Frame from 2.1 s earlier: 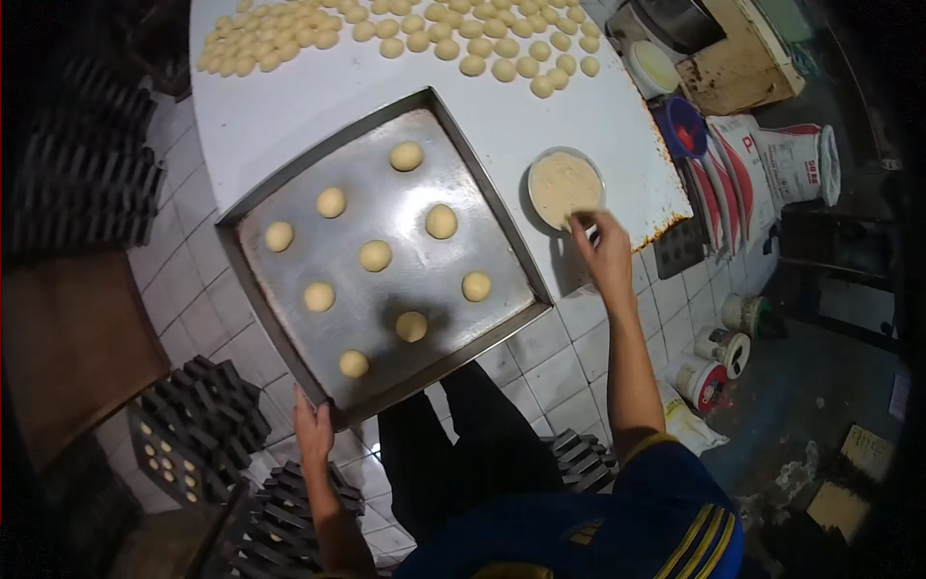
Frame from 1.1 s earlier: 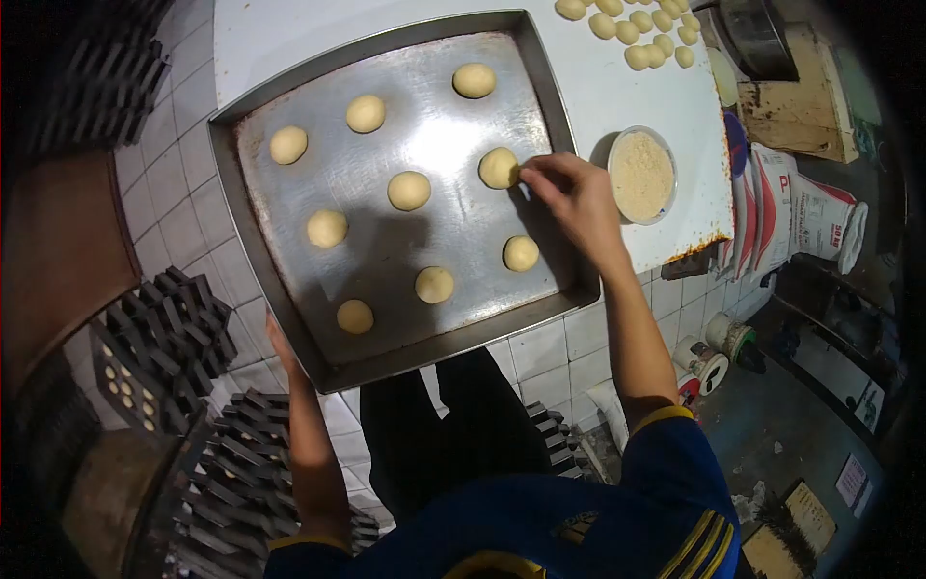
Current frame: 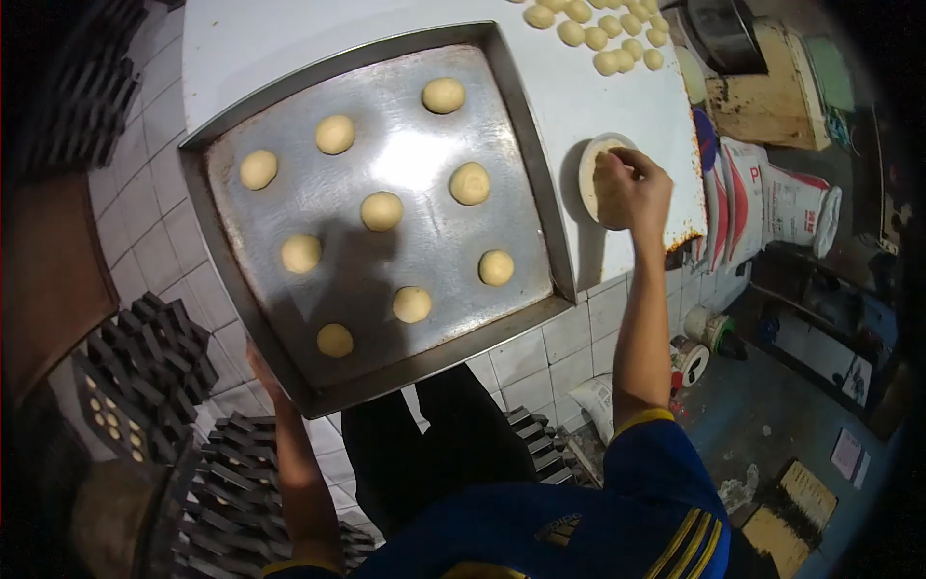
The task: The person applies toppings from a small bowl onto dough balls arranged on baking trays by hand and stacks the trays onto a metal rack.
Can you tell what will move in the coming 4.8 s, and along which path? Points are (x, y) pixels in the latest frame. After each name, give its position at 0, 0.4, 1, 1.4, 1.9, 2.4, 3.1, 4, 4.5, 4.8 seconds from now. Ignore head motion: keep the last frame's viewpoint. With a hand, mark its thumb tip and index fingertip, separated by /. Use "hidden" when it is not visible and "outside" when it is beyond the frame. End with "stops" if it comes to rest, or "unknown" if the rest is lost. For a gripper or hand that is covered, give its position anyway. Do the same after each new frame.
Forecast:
left hand: (271, 336)/(273, 326) (250, 340)/(267, 325) (248, 336)/(268, 324) (245, 335)/(270, 328) (244, 334)/(267, 327) (262, 336)/(265, 323) (250, 333)/(270, 326) stops
right hand: (609, 156)/(612, 153) (461, 96)/(463, 87) (601, 137)/(611, 129) (606, 158)/(617, 156) (382, 214)/(384, 203) (535, 168)/(543, 147) (582, 204)/(583, 196) (564, 241)/(572, 216) (600, 181)/(610, 175) (606, 177)/(606, 169)

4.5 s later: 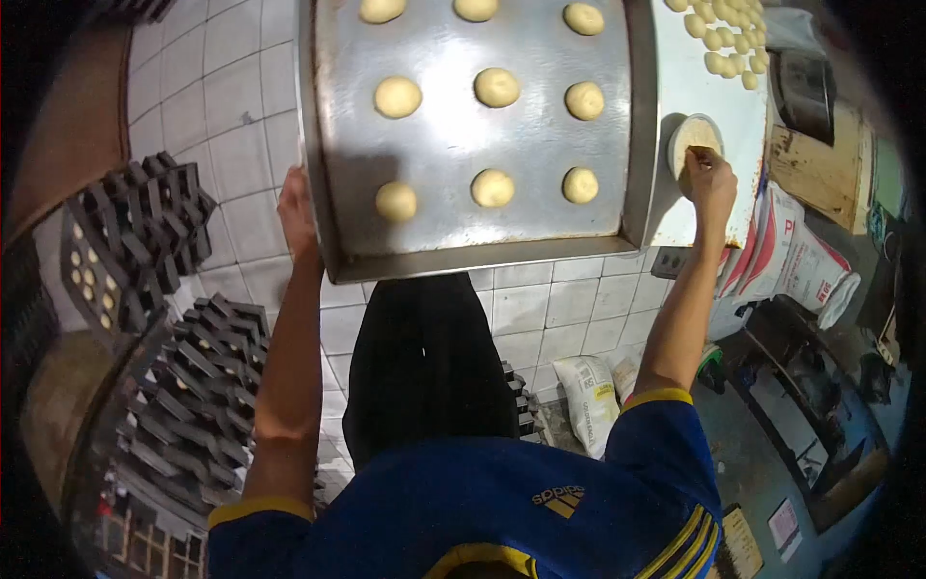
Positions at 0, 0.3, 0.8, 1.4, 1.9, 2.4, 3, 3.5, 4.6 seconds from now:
right hand: (691, 150)/(697, 151) (706, 144)/(702, 140) (396, 98)/(399, 89) (679, 122)/(690, 113) (693, 138)/(699, 138) (516, 201)/(519, 191) (680, 162)/(690, 152) (712, 142)/(711, 140) (474, 195)/(466, 160)

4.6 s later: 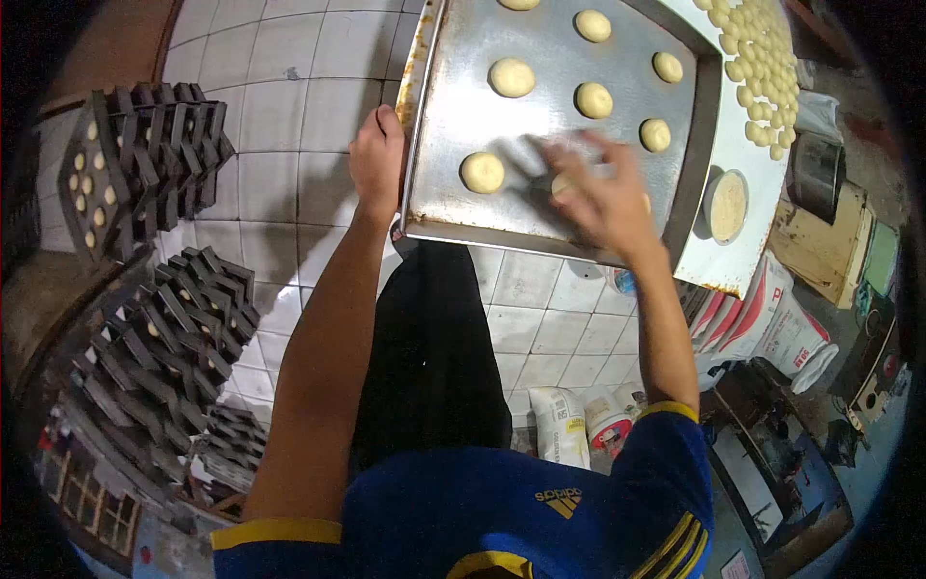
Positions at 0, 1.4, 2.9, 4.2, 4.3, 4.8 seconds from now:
square metal baking tray with nine dough balls: (589, 101) (589, 101) (589, 101) (549, 89) (457, 86) (75, 233)
left hand: (384, 107)/(391, 117) (385, 108)/(389, 122) (382, 109)/(387, 121) (350, 139)/(326, 101) (261, 190)/(241, 154) (91, 335)/(89, 325)
right hand: (578, 181)/(582, 147) (602, 23)/(605, 17) outside (705, 275)/(686, 254) (697, 255)/(673, 231) (226, 126)/(252, 122)

